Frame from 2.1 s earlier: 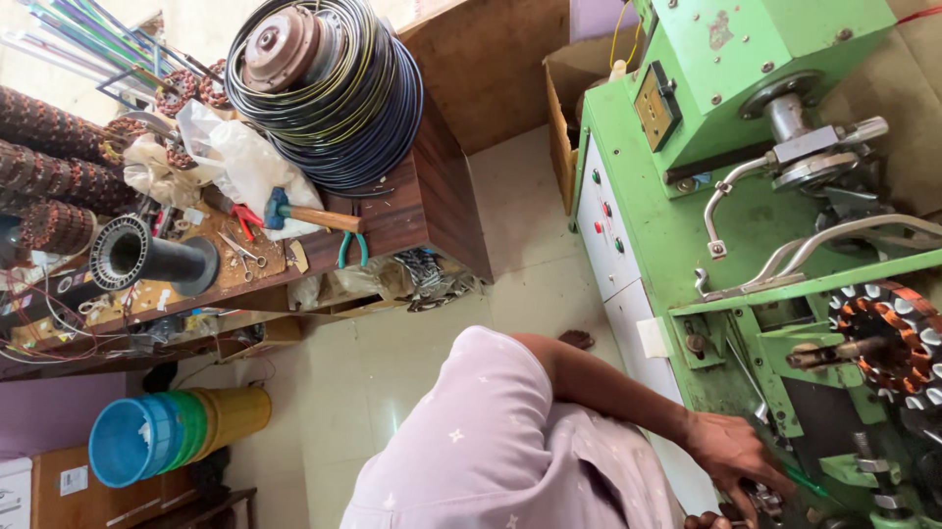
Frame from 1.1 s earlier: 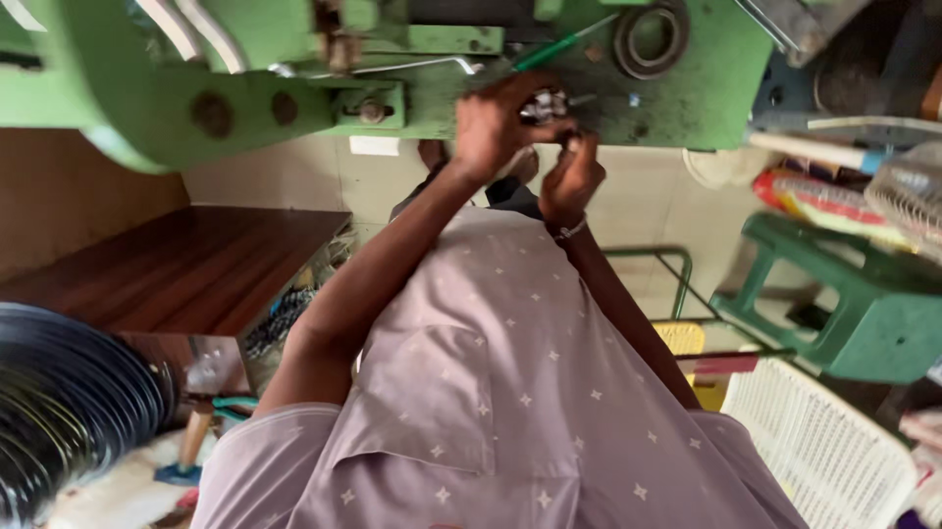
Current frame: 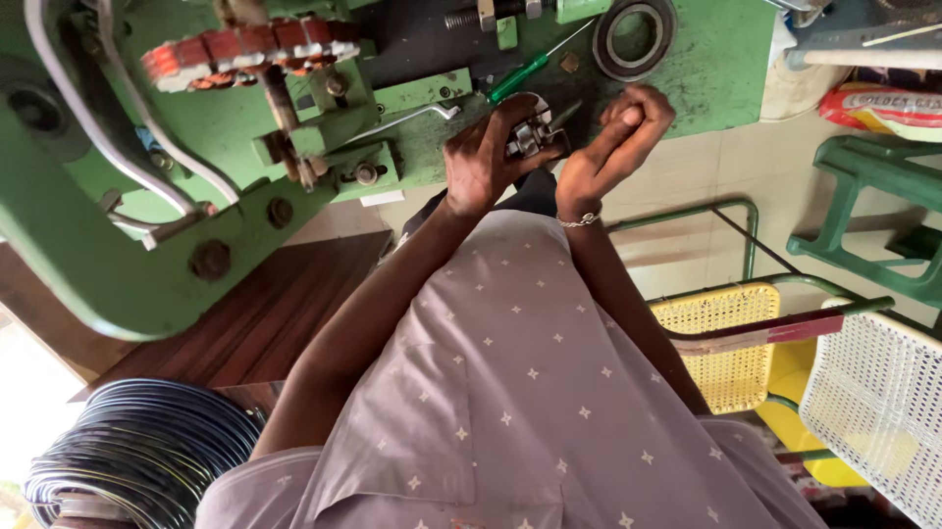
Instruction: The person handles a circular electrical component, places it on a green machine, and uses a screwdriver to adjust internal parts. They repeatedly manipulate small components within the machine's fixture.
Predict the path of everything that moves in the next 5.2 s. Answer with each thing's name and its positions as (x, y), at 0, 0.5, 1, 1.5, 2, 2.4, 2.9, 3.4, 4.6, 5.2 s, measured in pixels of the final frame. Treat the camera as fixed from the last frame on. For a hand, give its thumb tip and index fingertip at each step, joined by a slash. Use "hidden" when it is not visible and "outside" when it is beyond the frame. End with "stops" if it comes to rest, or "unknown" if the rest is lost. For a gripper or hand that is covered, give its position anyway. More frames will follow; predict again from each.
round slotted metal fixture: (533, 132) (529, 130) (512, 148) (516, 142) (510, 156) (497, 162) (496, 171) (501, 168) (561, 137) (512, 134)
flat tapered steel plate: (565, 115) (566, 92) (531, 106) (550, 119) (520, 109) (537, 147) (596, 119) (541, 152) hidden (554, 126)
left hand: (557, 145)/(517, 97) (543, 108)/(519, 82) (499, 120)/(506, 104) (542, 153)/(516, 103) (482, 126)/(487, 108) (519, 187)/(500, 130) (516, 200)/(510, 140) (516, 199)/(524, 140) (545, 183)/(551, 150) (526, 167)/(524, 105)
right hand: (631, 102)/(626, 79) (631, 87)/(641, 61) (545, 144)/(553, 119) (557, 132)/(562, 132) (544, 119)/(539, 96) (583, 156)/(558, 144) (629, 117)/(625, 115) (569, 140)/(567, 153) (615, 124)/(618, 123) (594, 124)/(584, 115)

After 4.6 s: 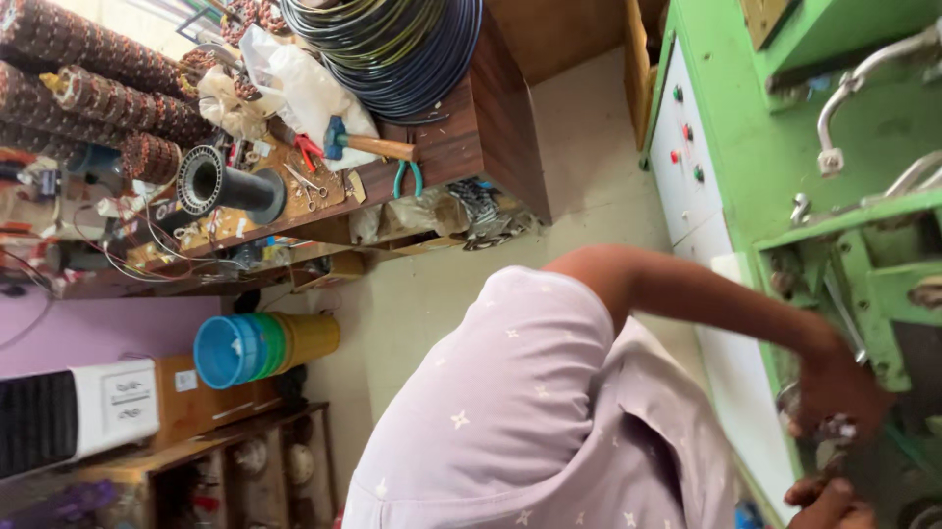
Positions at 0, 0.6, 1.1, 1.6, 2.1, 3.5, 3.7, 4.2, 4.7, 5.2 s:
round slotted metal fixture: (832, 426) (863, 398) (886, 401) (881, 397) (874, 398) (881, 406) (893, 404) (893, 393) (896, 397) (891, 401)
flat tapered steel plate: hidden (875, 436) outside (931, 443) (935, 422) hidden hidden hidden hidden hidden
left hand: (770, 412)/(805, 414) (827, 413)/(902, 409) (847, 403)/(915, 402) (848, 404)/(909, 399) (836, 403)/(908, 404) (853, 414)/(920, 409) (857, 412)/(929, 394) (860, 404)/(930, 380) (858, 402)/(920, 397) (857, 404)/(919, 400)
right hand: (831, 464)/(828, 464) (884, 472)/(894, 462) (913, 446)/(930, 457) (892, 427)/(906, 437) (893, 419)/(911, 422) outside/(928, 424) (892, 416)/(886, 412) (893, 418)/(896, 411) (890, 411)/(899, 407) (884, 411)/(884, 409)

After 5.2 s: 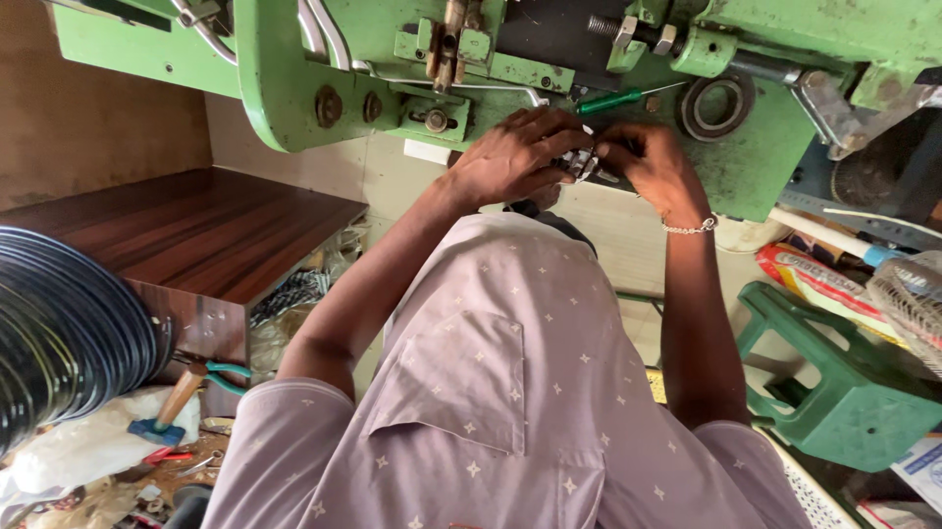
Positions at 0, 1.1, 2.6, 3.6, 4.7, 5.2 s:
round slotted metal fixture: (580, 157) (594, 152) (597, 162) (499, 142) (544, 143) (540, 135)
flat tapered steel plate: hidden (624, 154) (625, 140) (520, 135) (570, 126) (573, 118)
left hand: (569, 182)/(588, 138) (590, 183)/(585, 139) (572, 156)/(564, 157) (486, 169)/(475, 150) (567, 106)/(559, 101) (548, 104)/(541, 108)
right hand: (600, 152)/(602, 146) (620, 166)/(616, 168) (637, 142)/(644, 125) (614, 120)/(622, 97) (568, 145)/(563, 144) (566, 138)/(565, 143)

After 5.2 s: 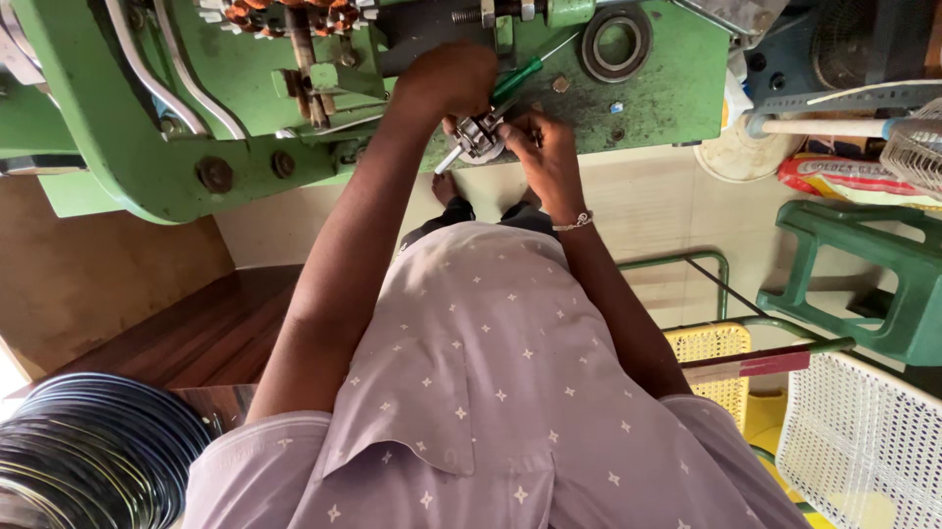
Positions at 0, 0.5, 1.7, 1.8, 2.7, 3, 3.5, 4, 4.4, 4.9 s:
L-shaped hex key: hidden hidden (554, 214) (553, 222) hidden hidden (603, 92) (561, 88) stops
small brass piece: hidden hidden (529, 165) (528, 167) (528, 165) (518, 167) (515, 175) (470, 145) (477, 136) (478, 136)
left hand: (474, 106)/(470, 112) (475, 99)/(471, 95) (518, 163)/(519, 165) (518, 167)/(520, 170) (515, 171)/(515, 154) (509, 171)/(509, 170) (500, 176)/(504, 173) (454, 150)/(460, 147) (459, 143)/(467, 138) (465, 142)/(468, 138)
right hand: (503, 130)/(506, 135) (574, 100)/(584, 96) (533, 165)/(539, 168) (540, 164)/(541, 173) (535, 151)/(538, 152) (528, 157)/(532, 156) (657, 45)/(655, 47) (611, 115)/(620, 107) (602, 112)/(608, 107) (529, 170)/(540, 133)

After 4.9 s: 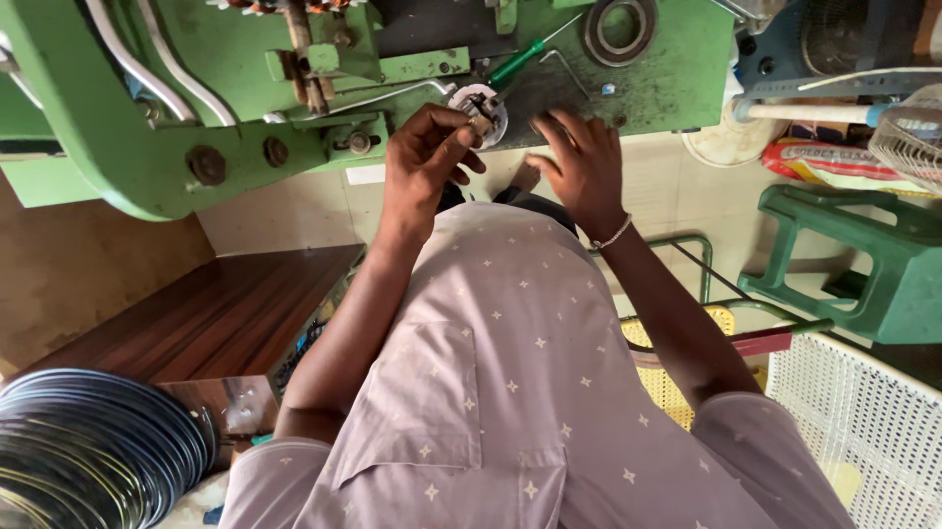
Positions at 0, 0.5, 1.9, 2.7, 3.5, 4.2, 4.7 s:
small brass piece: (481, 125) (501, 124) (496, 137) (499, 151) (489, 161) stops
left hand: (468, 131)/(470, 126) (488, 133)/(490, 124) (478, 145)/(485, 134) (490, 142)/(492, 137) (472, 157)/(483, 145) (491, 161)/(492, 139) (486, 155)/(490, 148)
right hand: (530, 158)/(541, 120) (528, 152)/(528, 150) (511, 143)/(513, 144) (509, 155)/(517, 158) (499, 162)/(511, 161) (501, 153)/(510, 146) (498, 165)/(504, 154)

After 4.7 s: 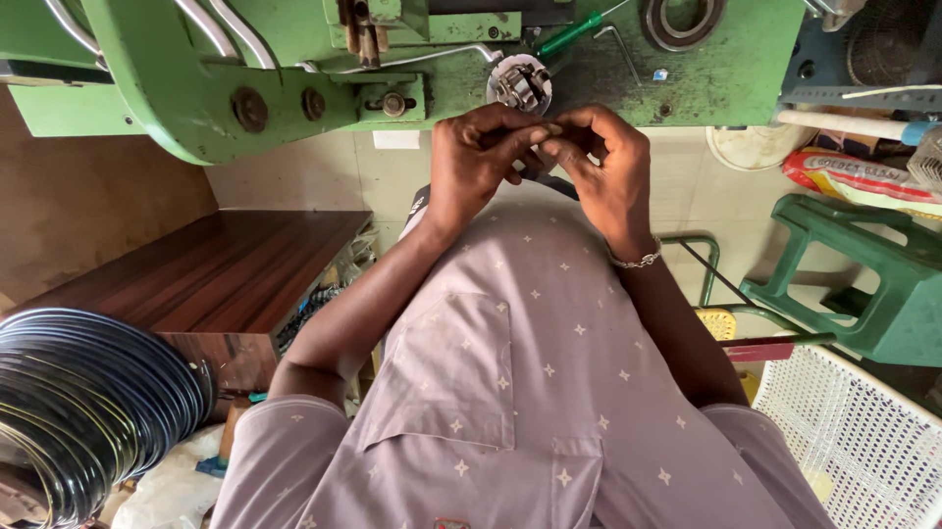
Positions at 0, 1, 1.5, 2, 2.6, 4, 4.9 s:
small brass piece: (549, 132) (542, 102) hidden hidden hidden hidden hidden
left hand: (540, 127)/(545, 120) (523, 103)/(535, 81) (519, 108)/(535, 84) (527, 112)/(543, 78) (532, 120)/(539, 83) (524, 116)/(530, 81) (524, 127)/(528, 94)
right hand: (549, 140)/(557, 129) (542, 104)/(549, 104) (604, 66)/(621, 51) (552, 97)/(551, 110) (588, 85)/(585, 84) (588, 48)/(587, 41) (555, 93)/(556, 95)

